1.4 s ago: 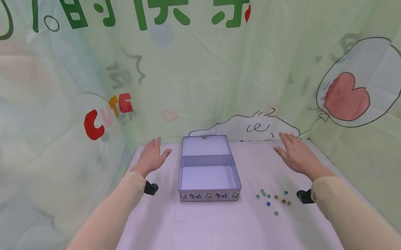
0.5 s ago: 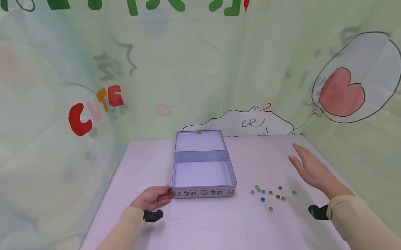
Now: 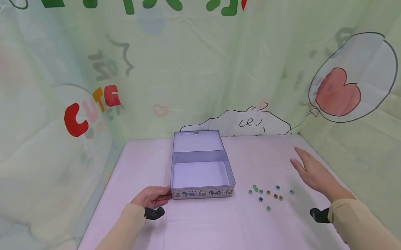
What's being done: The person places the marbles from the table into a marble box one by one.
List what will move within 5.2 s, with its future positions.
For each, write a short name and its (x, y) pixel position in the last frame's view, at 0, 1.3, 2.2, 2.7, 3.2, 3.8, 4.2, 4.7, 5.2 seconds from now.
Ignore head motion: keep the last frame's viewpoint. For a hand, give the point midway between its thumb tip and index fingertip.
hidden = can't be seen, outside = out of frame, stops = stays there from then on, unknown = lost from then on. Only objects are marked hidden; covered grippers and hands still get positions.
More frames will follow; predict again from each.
light blue glass marble: (291, 192) (291, 192) (297, 192) (282, 189) (218, 174) (190, 187) stops
right hand: (301, 152) (310, 195) (304, 191) (293, 185) (235, 169) (239, 165) (289, 185) (288, 186) (287, 188)

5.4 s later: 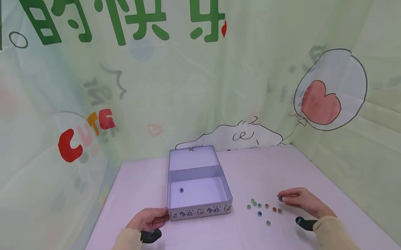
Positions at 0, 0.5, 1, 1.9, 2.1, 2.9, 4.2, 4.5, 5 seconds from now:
blue glass marble: (280, 199) (255, 189) (210, 180) (206, 190) stops
pale amber glass marble: (279, 210) (279, 210) (279, 210) (279, 210) (279, 210) (277, 209) (211, 182) (200, 183) (183, 198)
right hand: (288, 197) (265, 186) (222, 178) (274, 189) (287, 195) (287, 208) (225, 180) (216, 179) (219, 179)

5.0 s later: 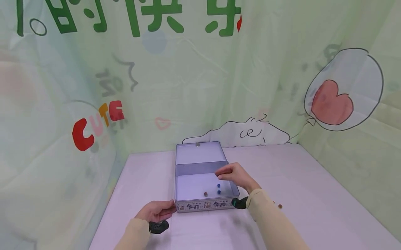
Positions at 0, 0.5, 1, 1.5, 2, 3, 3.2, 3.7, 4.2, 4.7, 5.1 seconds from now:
amber glass marble: (280, 206) (280, 206) (280, 206) (280, 206) (279, 205) (216, 173) (216, 171) (214, 187) stops
right hand: (227, 175) (262, 178) (290, 189) (289, 203) (287, 201) (225, 172) (225, 170) (230, 169) (270, 175) (280, 192) (280, 201)

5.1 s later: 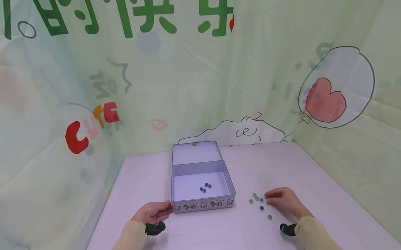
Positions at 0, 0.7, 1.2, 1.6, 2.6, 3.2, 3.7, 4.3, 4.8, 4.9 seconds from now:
amber glass marble: (268, 200) (268, 187) (240, 174) (216, 171) (200, 189) stops
teal glass marble: (261, 200) (261, 200) (261, 200) (261, 200) (261, 200) (261, 200) (261, 200) (261, 200) (262, 190) (260, 187)
right hand: (275, 199) (275, 186) (250, 173) (227, 169) (242, 170) (273, 182) (271, 196) (270, 200) (269, 189) (268, 186)

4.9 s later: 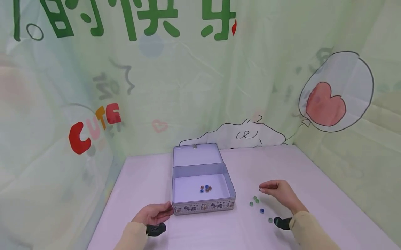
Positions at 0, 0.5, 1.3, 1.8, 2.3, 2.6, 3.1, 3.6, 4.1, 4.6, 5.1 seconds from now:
teal glass marble: (261, 190) (228, 177) (214, 189) stops
green glass marble: (255, 198) (255, 198) (255, 198) (255, 198) (255, 198) (255, 198) (256, 197) (256, 195) (256, 184) (224, 176) (208, 192)
right hand: (268, 188) (237, 175) (225, 175) (242, 174) (269, 184) (266, 192) (264, 195) (264, 194) (264, 183) (234, 174) (225, 176)

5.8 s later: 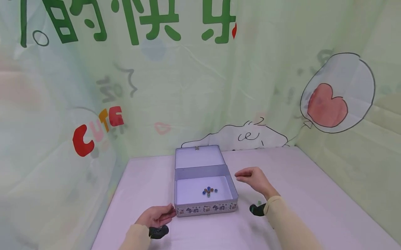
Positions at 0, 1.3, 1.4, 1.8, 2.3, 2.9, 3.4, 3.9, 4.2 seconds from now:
green glass marble: (259, 203) (259, 204) (259, 203) (260, 194) (249, 182) (215, 174) (213, 176) (208, 197) (208, 197)
right hand: (245, 177) (268, 201) (267, 201) (267, 193) (257, 181) (224, 174) (222, 175) (225, 175) (235, 175)

